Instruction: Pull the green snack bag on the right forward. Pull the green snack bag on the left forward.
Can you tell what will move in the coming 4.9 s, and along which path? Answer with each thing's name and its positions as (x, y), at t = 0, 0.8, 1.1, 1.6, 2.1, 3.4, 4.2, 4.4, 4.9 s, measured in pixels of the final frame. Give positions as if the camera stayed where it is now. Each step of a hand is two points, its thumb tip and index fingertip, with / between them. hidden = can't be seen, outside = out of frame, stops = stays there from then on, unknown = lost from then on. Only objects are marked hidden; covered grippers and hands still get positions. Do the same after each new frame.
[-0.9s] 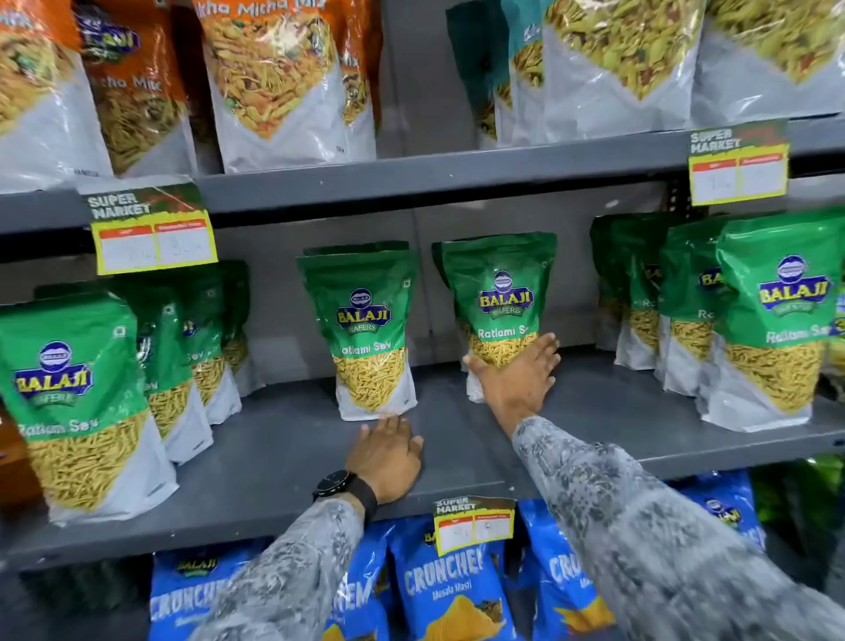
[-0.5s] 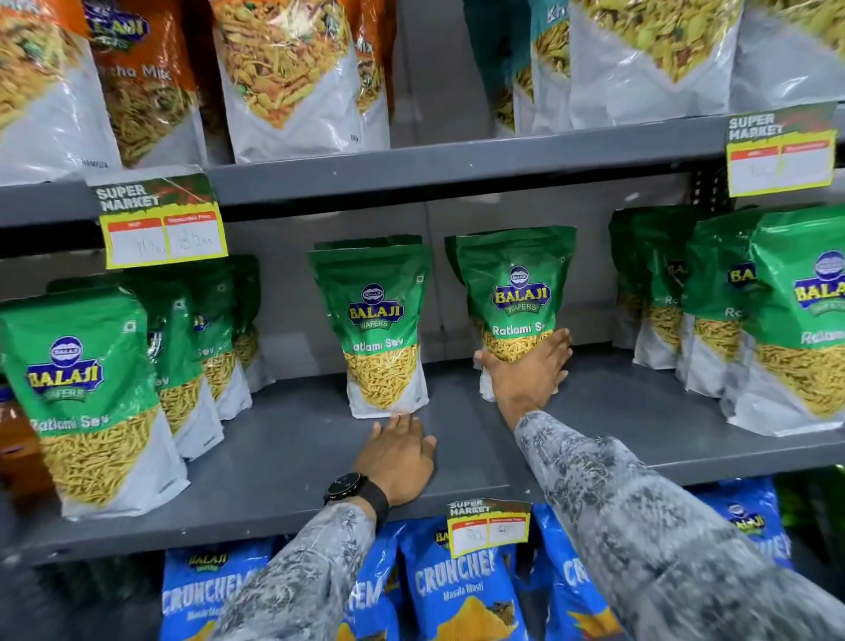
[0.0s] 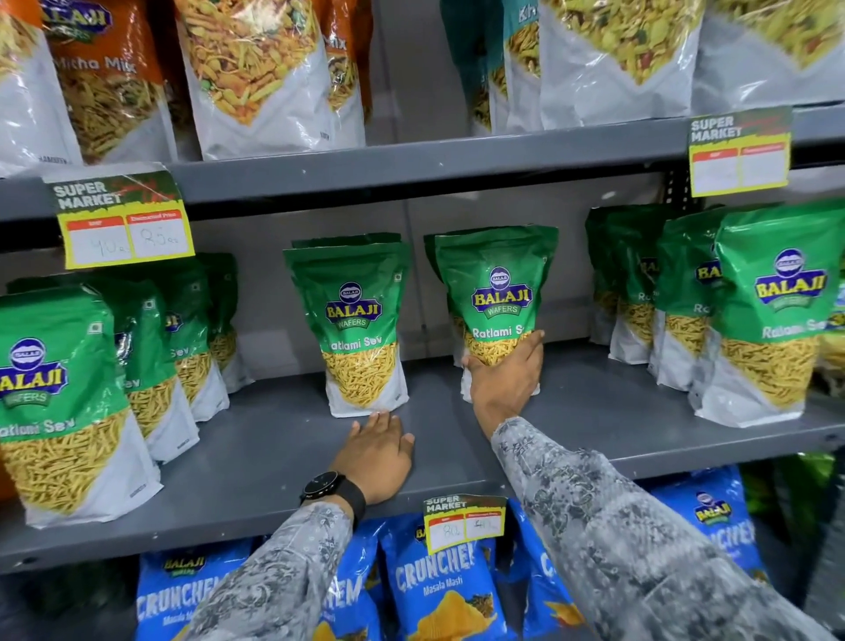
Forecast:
green Balaji Ratlami Sev bag: (499, 311) (540, 336) (548, 340) stops
green Balaji Ratlami Sev bag: (354, 328) (354, 328) (354, 328) (354, 328) (354, 328) (351, 325) (346, 352) (344, 362) (344, 377)
left hand: (408, 433)/(395, 415) (406, 435)/(397, 430) (405, 435)/(397, 435) (407, 435)/(398, 428) (406, 432)/(395, 428) (291, 430)/(285, 412) (291, 433)/(286, 415) stops
right hand: (463, 358)/(542, 340) (501, 396)/(598, 364) (508, 399)/(609, 368) (507, 402)/(611, 369) (502, 397)/(617, 365) (310, 374)/(399, 348) (308, 413)/(399, 374) (305, 429)/(401, 384) (306, 452)/(409, 399)

